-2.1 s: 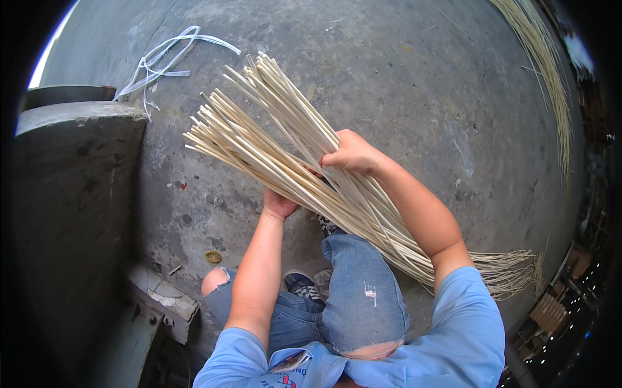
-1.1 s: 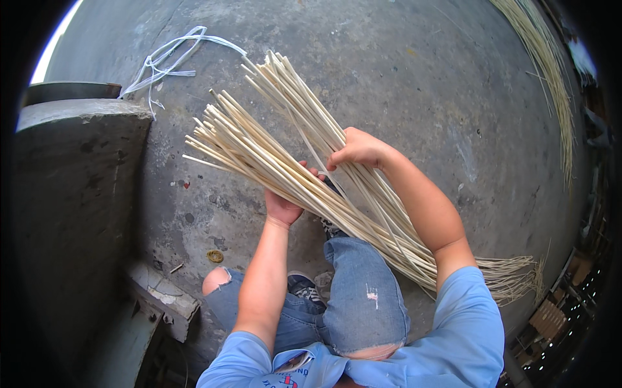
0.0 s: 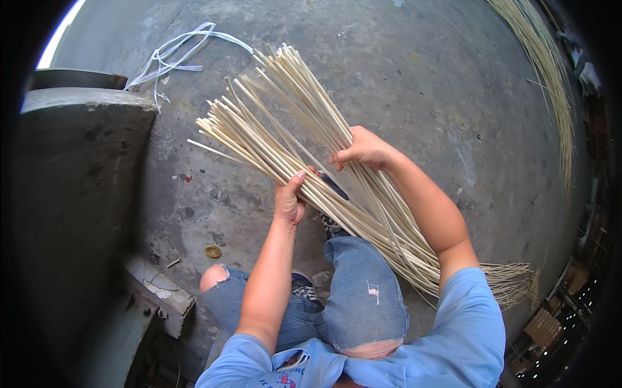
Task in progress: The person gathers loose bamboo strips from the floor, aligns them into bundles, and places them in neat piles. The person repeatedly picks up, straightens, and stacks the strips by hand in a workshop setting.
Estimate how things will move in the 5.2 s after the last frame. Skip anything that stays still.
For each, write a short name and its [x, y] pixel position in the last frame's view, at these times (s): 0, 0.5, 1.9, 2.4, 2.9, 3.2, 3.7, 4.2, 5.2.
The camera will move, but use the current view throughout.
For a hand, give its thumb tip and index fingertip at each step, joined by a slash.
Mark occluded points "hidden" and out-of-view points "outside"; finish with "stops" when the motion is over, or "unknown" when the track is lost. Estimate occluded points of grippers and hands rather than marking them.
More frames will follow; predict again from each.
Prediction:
thick bundle of pale bamboo strips: [358, 163] [345, 171] [380, 147] [389, 162] stops
right hand: [336, 160]/[333, 152] [322, 179]/[317, 161] [357, 123]/[363, 113] [332, 139]/[332, 119] [313, 186]/[317, 178] [314, 182]/[315, 175] [320, 170]/[320, 172] [312, 174]/[317, 169] [315, 184]/[315, 178]

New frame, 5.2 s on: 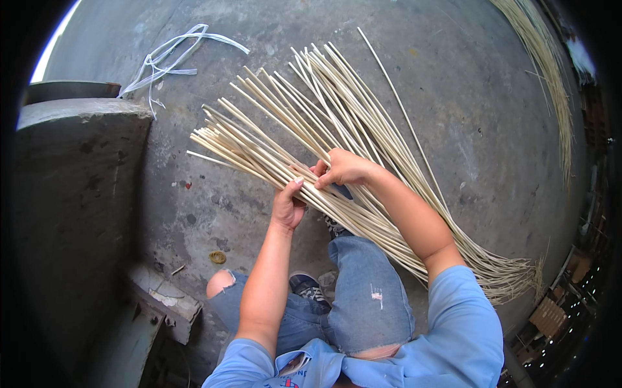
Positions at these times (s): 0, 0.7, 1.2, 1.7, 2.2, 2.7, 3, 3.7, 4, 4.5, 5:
bundle of pale bamboo strips: [340, 173] [360, 167] [337, 178] [339, 178] [346, 172] [348, 175] [355, 170] [344, 178] [336, 181] [345, 178] [348, 176]
right hand: [316, 187]/[316, 180] [325, 163]/[332, 162] [309, 187]/[308, 181] [315, 181]/[319, 176] [318, 166]/[321, 167] [312, 185]/[316, 179] [329, 166]/[330, 164] [318, 189]/[316, 181] [317, 196]/[318, 187] [324, 186]/[326, 183] [321, 181]/[321, 177]

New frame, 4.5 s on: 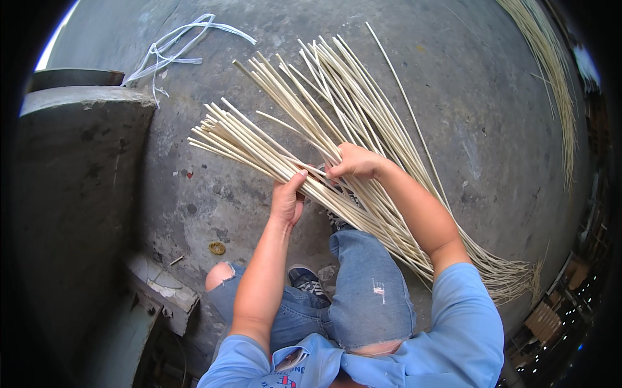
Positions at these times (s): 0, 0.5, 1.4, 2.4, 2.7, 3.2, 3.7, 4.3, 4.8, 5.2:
bundle of pale bamboo strips: [350, 171] [353, 168] [347, 174] [363, 164] [359, 168] [345, 176] [356, 167] [340, 179] [351, 169] [341, 178]
right hand: [329, 177]/[331, 175] [326, 173]/[325, 169] [325, 174]/[326, 167] [342, 170]/[340, 162] [334, 172]/[329, 165] [320, 184]/[318, 172] [332, 166]/[333, 161] [314, 191]/[314, 182] [324, 172]/[323, 168] [319, 189]/[310, 178]

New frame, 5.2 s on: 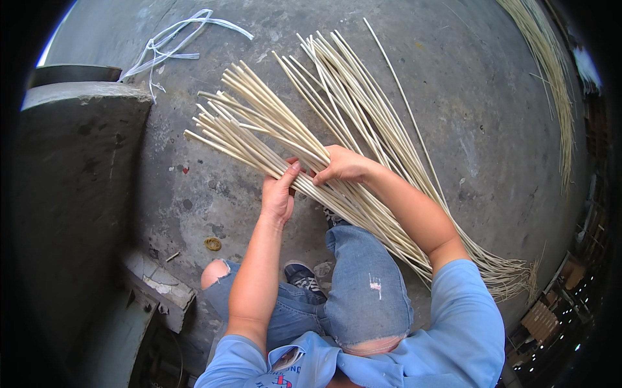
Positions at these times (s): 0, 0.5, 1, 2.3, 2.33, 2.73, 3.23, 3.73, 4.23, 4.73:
bundle of pale bamboo strips: [305, 184] [305, 185] [305, 184] [306, 189] [306, 188] [313, 179] [344, 154] [343, 171] stops
bundle of pale bamboo strips: [337, 173] [340, 171] [354, 161] [340, 172] [340, 171] [367, 141] [376, 127] [384, 136] [370, 142] [384, 155]
left hand: [297, 165]/[298, 160] [299, 171]/[295, 159] [298, 167]/[295, 164] [299, 168]/[298, 159] [300, 167]/[299, 159] [301, 157]/[297, 156] [330, 126]/[327, 129] [317, 152]/[304, 158] [343, 144]/[332, 159] [358, 135]/[341, 135]
right hand: [315, 183]/[306, 172] [317, 180]/[313, 165] [332, 162]/[330, 156] [316, 183]/[311, 164] [317, 182]/[312, 164] [346, 137]/[350, 121] [359, 120]/[374, 103] [357, 132]/[369, 117] [351, 140]/[364, 124] [361, 170]/[385, 142]

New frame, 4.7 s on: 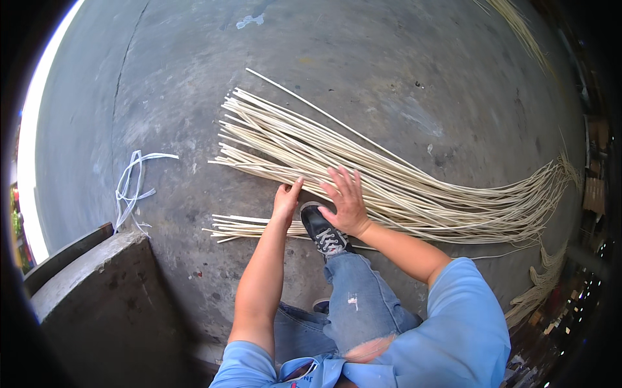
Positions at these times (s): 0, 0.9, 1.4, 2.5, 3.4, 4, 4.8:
bundle of pale bamboo strips: [299, 230] [354, 227] [358, 225] [361, 195] [498, 244] hidden hidden
thick bundle of pale bamboo strips: [355, 160] [355, 160] [432, 203] [444, 147] hidden hidden hidden
left hand: [308, 177]/[300, 180] [284, 224]/[287, 214] [287, 219]/[286, 216] [302, 208]/[303, 202] [336, 273]/[322, 265] unknown
right hand: [324, 207]/[327, 175] [355, 199]/[365, 150] [355, 198]/[368, 161] [358, 180]/[360, 162] [448, 255]/[423, 225] [536, 336]/[556, 300] unknown

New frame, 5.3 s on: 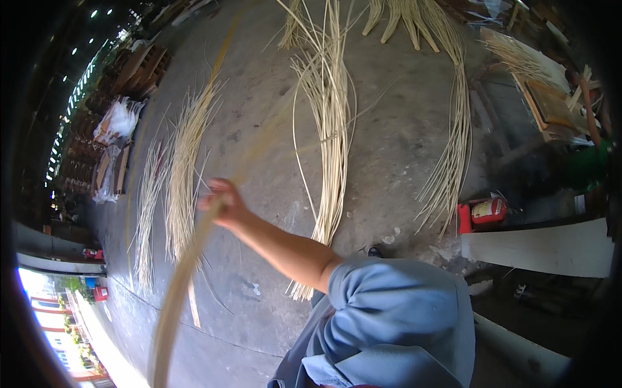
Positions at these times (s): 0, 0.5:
bundle of pale bamboo strips: [214, 209] [296, 207]
left hand: [189, 374]/[179, 375] [223, 378]/[202, 373]
right hand: [214, 167]/[213, 174] [292, 201]/[296, 208]

